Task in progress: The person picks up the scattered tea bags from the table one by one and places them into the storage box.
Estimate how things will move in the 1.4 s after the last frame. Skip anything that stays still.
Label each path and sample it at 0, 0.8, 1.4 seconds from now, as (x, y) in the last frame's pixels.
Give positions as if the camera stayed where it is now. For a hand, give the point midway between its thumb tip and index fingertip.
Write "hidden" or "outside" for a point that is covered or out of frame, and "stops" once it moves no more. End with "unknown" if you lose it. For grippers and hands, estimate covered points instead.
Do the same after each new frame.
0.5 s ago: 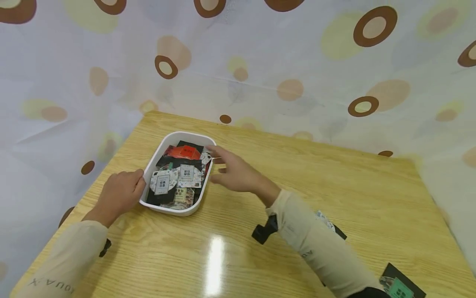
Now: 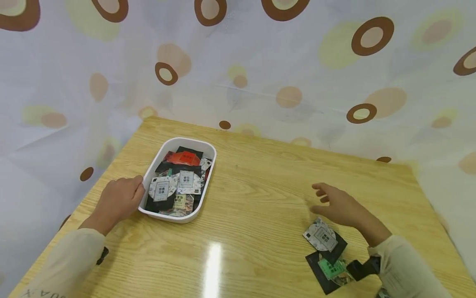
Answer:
black tea bag with white label: (325, 238) (315, 211) (205, 168)
right hand: (311, 194) (321, 209) (224, 170)

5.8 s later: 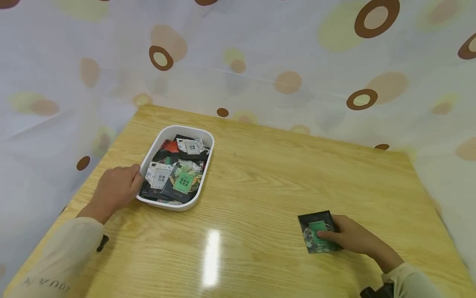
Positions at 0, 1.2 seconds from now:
black tea bag with dark green label: (318, 231) (180, 150)
right hand: (319, 227) (197, 154)

